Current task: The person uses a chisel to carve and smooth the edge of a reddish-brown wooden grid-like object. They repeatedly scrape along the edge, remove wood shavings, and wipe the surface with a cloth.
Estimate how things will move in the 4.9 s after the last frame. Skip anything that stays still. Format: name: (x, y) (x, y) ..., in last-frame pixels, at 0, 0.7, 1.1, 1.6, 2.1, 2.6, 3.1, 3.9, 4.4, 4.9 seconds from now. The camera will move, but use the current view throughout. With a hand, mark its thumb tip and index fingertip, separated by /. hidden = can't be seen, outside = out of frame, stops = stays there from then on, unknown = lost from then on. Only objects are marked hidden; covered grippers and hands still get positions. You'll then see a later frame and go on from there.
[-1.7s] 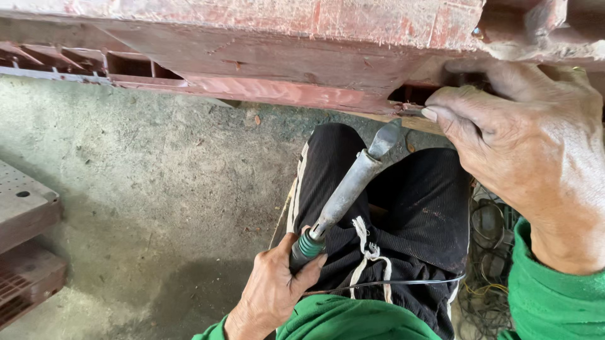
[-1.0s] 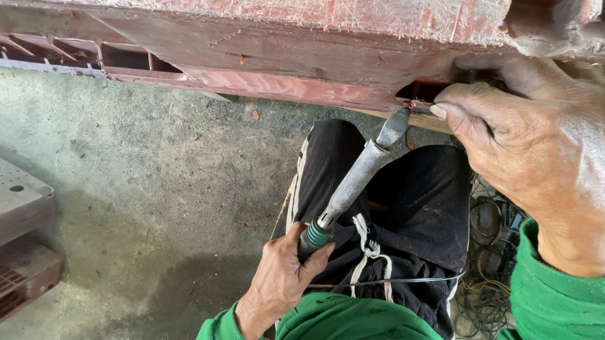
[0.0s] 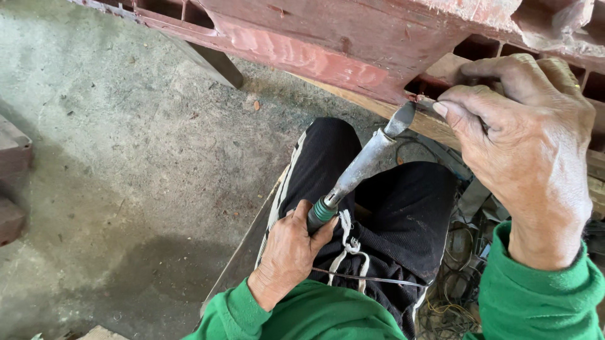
left hand: (334, 223)/(310, 217) (335, 226)/(311, 220) (334, 225)/(310, 218) (337, 221)/(318, 215) (337, 220)/(319, 213) (338, 218)/(320, 215) (338, 223)/(319, 218) (338, 226)/(320, 220) (337, 225)/(319, 221) (343, 225)/(326, 221)

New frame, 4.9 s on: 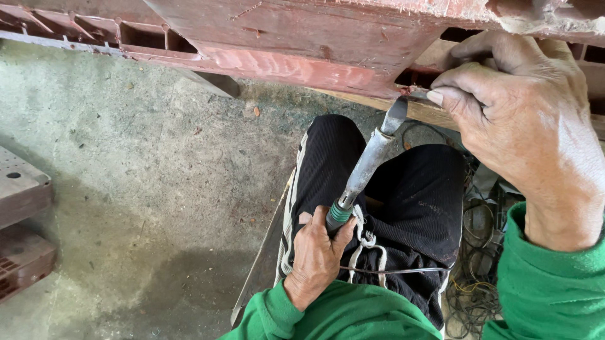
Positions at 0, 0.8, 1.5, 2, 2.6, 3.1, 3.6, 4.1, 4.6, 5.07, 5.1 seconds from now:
soldering iron with green handle and flat chisel tip: (362, 173) (361, 171) (361, 170) (360, 172) (360, 171) (361, 171) (362, 171) (362, 170) (361, 170) (354, 181) (354, 183)
right hand: (435, 94)/(446, 80) (435, 101)/(434, 85) (437, 104)/(439, 86) (436, 104)/(442, 90) (436, 104)/(446, 92) (432, 104)/(444, 95) (430, 102)/(443, 93) (435, 103)/(440, 91) (432, 101)/(441, 92) (434, 108)/(445, 91) (433, 108)/(444, 91)

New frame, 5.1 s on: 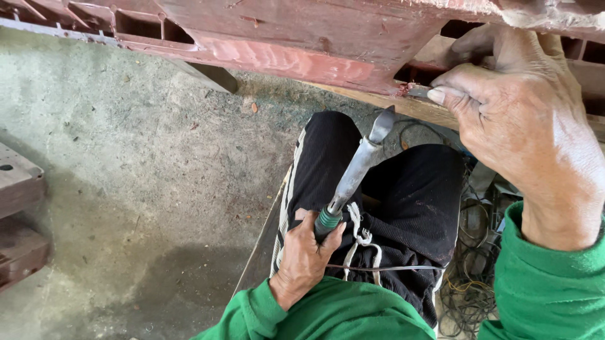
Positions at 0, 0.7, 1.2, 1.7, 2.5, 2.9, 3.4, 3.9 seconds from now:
soldering iron with green handle and flat chisel tip: (351, 178) (359, 170) (361, 171) (376, 176) (402, 183) (411, 185) stops
left hand: (343, 226)/(327, 224) (346, 221)/(330, 215) (352, 227)/(339, 222) (377, 235)/(371, 235) (422, 239)/(418, 245) (437, 242)/(436, 248) (440, 242)/(440, 246) (444, 242)/(446, 242)

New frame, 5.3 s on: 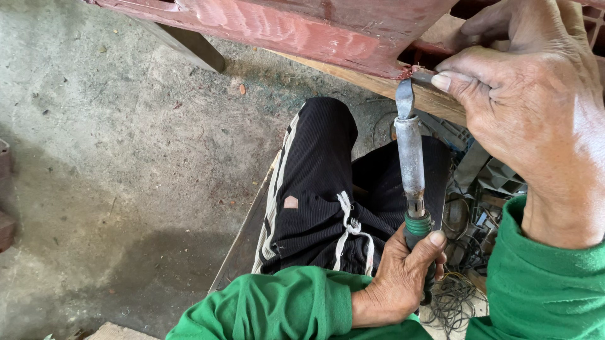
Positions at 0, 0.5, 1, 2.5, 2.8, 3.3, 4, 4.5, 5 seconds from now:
soldering iron with green handle and flat chisel tip: (412, 175) (413, 174) (413, 175) (408, 209) (431, 204) (492, 240) (461, 235) (460, 239) (472, 253)
crumpled grey cloth: hidden hidden hidden hidden hidden outside (411, 86) (428, 84) (439, 80)
left hand: (440, 234)/(441, 234) (440, 233)/(441, 234) (440, 233)/(440, 232) (419, 284)/(409, 274) (439, 285)/(421, 253) (446, 182)/(451, 117) (414, 108)/(427, 67) (428, 105)/(433, 92) (448, 97)/(438, 83)
right hand: (443, 82)/(453, 71) (444, 84)/(455, 73) (444, 83)/(454, 72) (508, 173)/(513, 161) (424, 263)/(407, 232) (458, 276)/(413, 250) (436, 285)/(420, 258) (438, 287)/(427, 260) (447, 296)/(434, 270)

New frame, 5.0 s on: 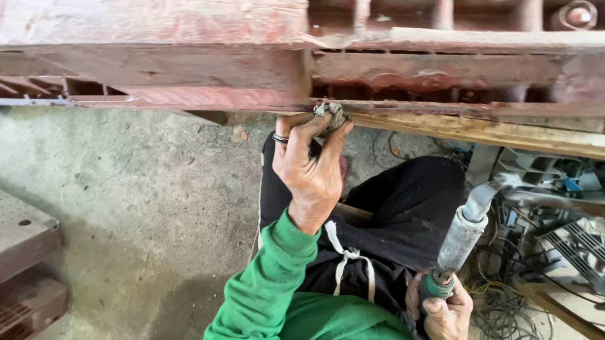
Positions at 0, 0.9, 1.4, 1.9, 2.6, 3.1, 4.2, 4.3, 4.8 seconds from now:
soldering iron with green handle and flat chisel tip: (454, 253) (495, 266) (465, 243) (442, 243) (375, 202) (378, 197) (381, 189) stops
crumpled grey cloth: (329, 117) (426, 112) (438, 78) (477, 80) stops
left hand: (348, 126)/(329, 120) (423, 128)/(435, 105) (431, 106)/(436, 85) (395, 73)/(436, 46) (390, 92)/(401, 72) (391, 92)/(402, 75) (336, 207)/(338, 191) (350, 213)/(346, 196) (347, 221)/(338, 205)
right hand: (432, 301)/(423, 275) (469, 315)/(454, 288) (447, 297)/(431, 271) (415, 284)/(426, 264) (387, 255)/(397, 226) (388, 246)/(397, 224) (390, 239)/(400, 221) (390, 239)/(401, 220) (389, 233)/(394, 213)

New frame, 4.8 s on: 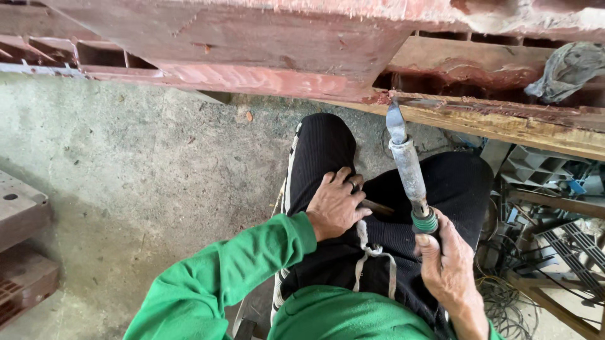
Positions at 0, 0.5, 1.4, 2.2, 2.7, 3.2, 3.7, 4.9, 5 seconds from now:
soldering iron with green handle and flat chisel tip: (413, 182) (414, 178) (415, 179) (420, 182) (424, 189) (424, 187) (430, 182) stops
left hand: (368, 213)/(358, 195) (372, 182)/(369, 168) (353, 101)/(241, 61) (401, 67)/(379, 4) (381, 79)/outside (369, 91)/(326, 5) (390, 53)/outside (374, 118)/(401, 81) (373, 119)/(400, 79)
right hand: (422, 229)/(426, 208) (421, 228)/(428, 206) (422, 231)/(429, 209) (426, 234)/(433, 209) (430, 243)/(438, 224) (434, 239)/(440, 222) (439, 239)/(458, 217) (445, 241)/(458, 210) (443, 242)/(458, 210)

